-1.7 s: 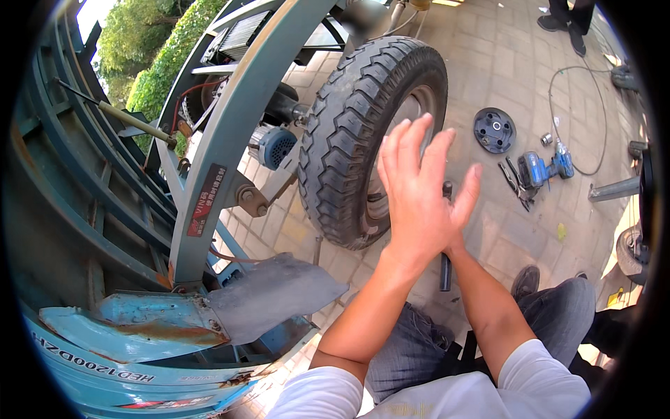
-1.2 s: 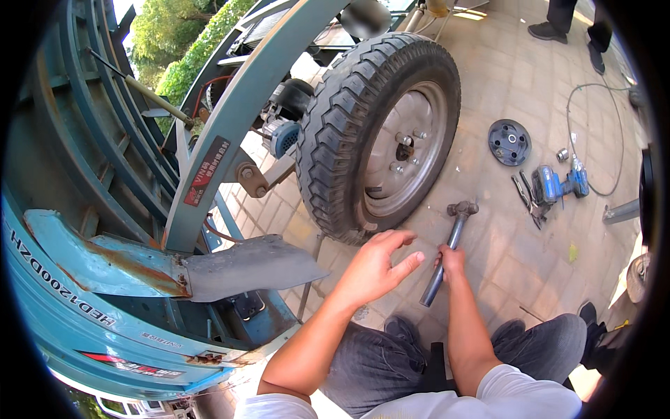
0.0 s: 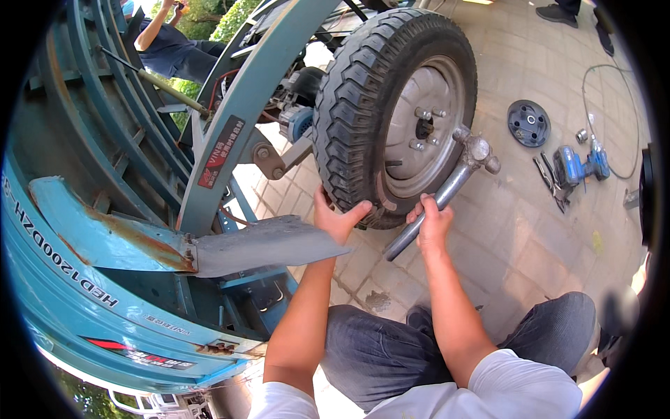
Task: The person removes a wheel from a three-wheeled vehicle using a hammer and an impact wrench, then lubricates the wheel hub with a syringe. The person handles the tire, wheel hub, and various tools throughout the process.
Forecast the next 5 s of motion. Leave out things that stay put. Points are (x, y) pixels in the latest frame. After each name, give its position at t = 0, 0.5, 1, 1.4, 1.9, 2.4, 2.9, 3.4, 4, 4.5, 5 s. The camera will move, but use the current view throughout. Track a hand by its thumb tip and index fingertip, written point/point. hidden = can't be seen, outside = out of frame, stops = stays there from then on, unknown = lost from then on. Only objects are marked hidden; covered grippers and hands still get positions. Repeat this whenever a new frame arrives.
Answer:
metal-handled hammer: (448, 191) (449, 203) (441, 199) (436, 187) (547, 213) (435, 199) (554, 236) (427, 206) (436, 207) (576, 224) (439, 191)
left hand: (367, 205)/(329, 181) (367, 207)/(330, 184) (358, 207)/(326, 184) (351, 204)/(324, 181) (348, 206)/(322, 184) (347, 203)/(320, 182) (349, 198)/(320, 176) (356, 199)/(327, 179) (349, 204)/(321, 182) (346, 201)/(323, 180) (349, 197)/(323, 175)
right hand: (423, 196)/(424, 201) (431, 199)/(433, 205) (415, 200)/(417, 207) (403, 195)/(406, 199) (503, 199)/(506, 203) (400, 202)/(402, 207) (522, 211)/(523, 215) (414, 200)/(415, 204) (403, 213)/(404, 216) (565, 201)/(563, 207) (410, 197)/(415, 199)

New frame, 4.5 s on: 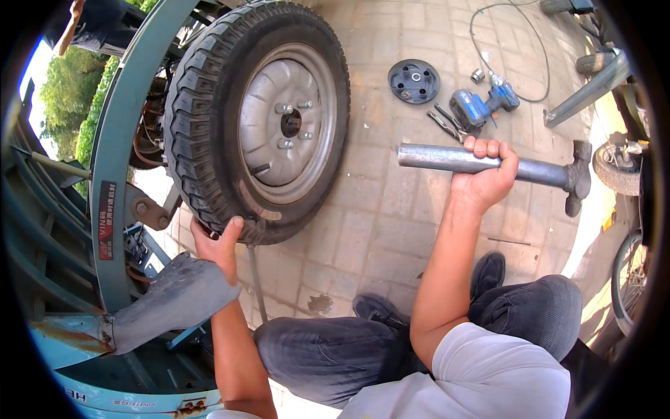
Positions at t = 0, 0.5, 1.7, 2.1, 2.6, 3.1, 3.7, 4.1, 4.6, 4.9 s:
metal-handled hammer: (500, 166) (322, 178) (463, 167) (509, 154) (527, 125) stops
wheel with black tire and silver rim: (260, 124) (260, 124) (260, 124) (260, 124) (260, 124) (260, 124) (260, 121) (313, 128) (320, 165) (275, 204)
left hand: (235, 218)/(209, 203) (236, 213)/(207, 198) (245, 214)/(210, 202) (231, 238)/(205, 223) (255, 233)/(217, 220) (258, 227)/(221, 223) (269, 252)/(239, 249) (337, 272)/(292, 266) (347, 308)/(330, 303) (354, 339)/(259, 339)
right hand: (478, 143)/(478, 149) (302, 192)/(309, 192) (441, 173)/(442, 177) (487, 163)/(492, 168) (411, 51)/(416, 42) (342, 14)/(348, 25) (302, 11)/(298, 26) (349, 7)/(341, 21) (317, 19)/(321, 49) (284, 54)/(297, 84)

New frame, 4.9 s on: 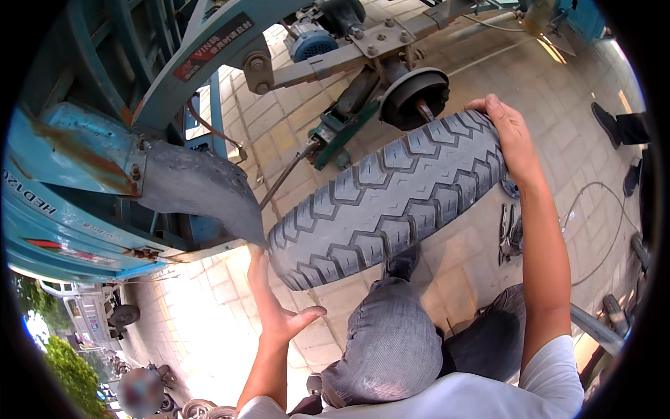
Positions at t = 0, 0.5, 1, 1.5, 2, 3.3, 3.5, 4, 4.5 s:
wheel with black tire and silver rim: (387, 199) (297, 292) (255, 307) (234, 281) (294, 222) stops
oil bottle with wire hook: (538, 18) (538, 18) (538, 18) (538, 18) (538, 18) (538, 18) (538, 12) (547, 28) (474, 121)
clear plastic syringe: outside outside outside outside outside outside outside (542, 25) (500, 89)
left hand: (328, 312)/(260, 255) (276, 342)/(234, 318) (225, 336)/(192, 320) (154, 297)/(148, 289) (378, 226)/(382, 238) outside outside outside outside
right hand: (485, 96)/(466, 114) (373, 236)/(371, 189) (300, 297)/(288, 276) (451, 222)/(450, 215) (446, 200)/(451, 182) (535, 24)/(552, 30) (526, 0)/outside (548, 9)/(554, 6) (466, 131)/(473, 112)

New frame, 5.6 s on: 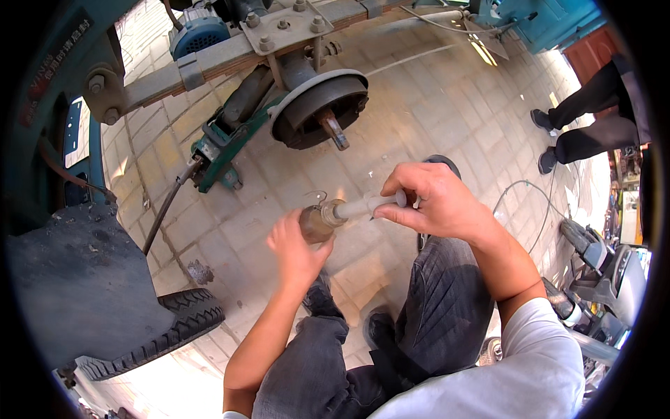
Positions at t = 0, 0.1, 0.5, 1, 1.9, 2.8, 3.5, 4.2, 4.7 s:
oil bottle with wire hook: (318, 221) (317, 215) (326, 211) (329, 211) (334, 210) (342, 210) (314, 208) (319, 209) (320, 210)
clear plastic syringe: (366, 206) (376, 199) (406, 202) (407, 199) (404, 204) (418, 198) (396, 128) (390, 120) (388, 120)
right hand: (384, 213)/(391, 195) (405, 206)/(411, 186) (439, 216)/(430, 186) (434, 211)/(436, 180) (440, 213)/(458, 216) (452, 214)/(453, 186) (417, 146)/(425, 127) (407, 135)/(417, 120) (406, 135)/(418, 119)

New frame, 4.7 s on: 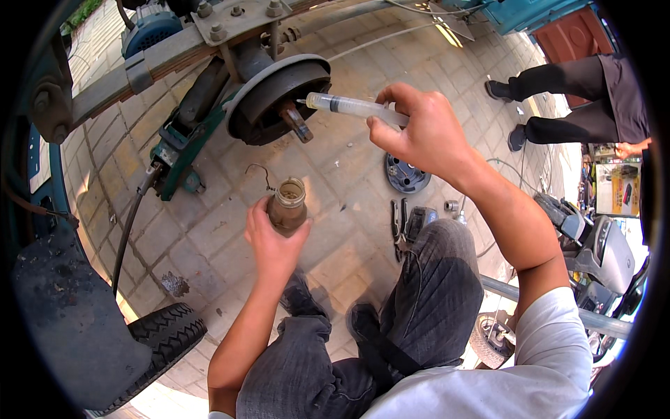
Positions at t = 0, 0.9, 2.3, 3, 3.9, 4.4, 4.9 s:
clear plastic syringe: (354, 107) (356, 111) (367, 120) (368, 118) (354, 118) (348, 113) (340, 104)
right hand: (374, 122)/(386, 105) (385, 123)/(390, 104) (391, 136)/(399, 116) (391, 134)/(398, 111) (381, 133)/(388, 112) (372, 123)/(378, 99) (366, 118)/(378, 96)

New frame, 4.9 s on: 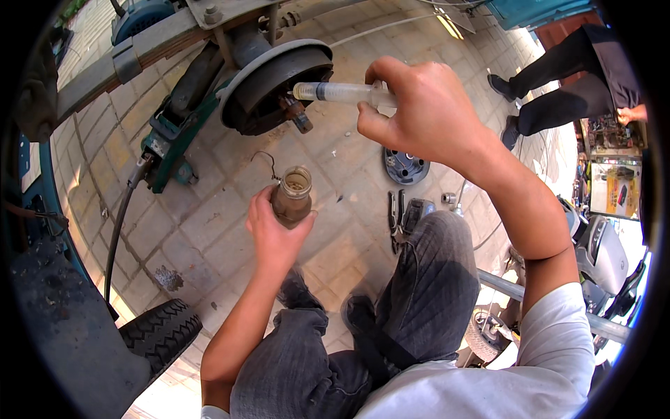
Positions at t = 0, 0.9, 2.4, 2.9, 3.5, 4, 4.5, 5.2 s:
clear plastic syringe: (343, 93) (353, 101) (371, 128) (378, 107) (376, 101) (357, 75) (351, 106) (367, 108)
right hand: (372, 109)/(384, 86) (386, 117)/(393, 88) (394, 143)/(396, 129) (410, 115)/(408, 100) (405, 100)/(404, 81) (386, 81)/(390, 64) (378, 117)/(381, 105) (385, 126)/(390, 111)

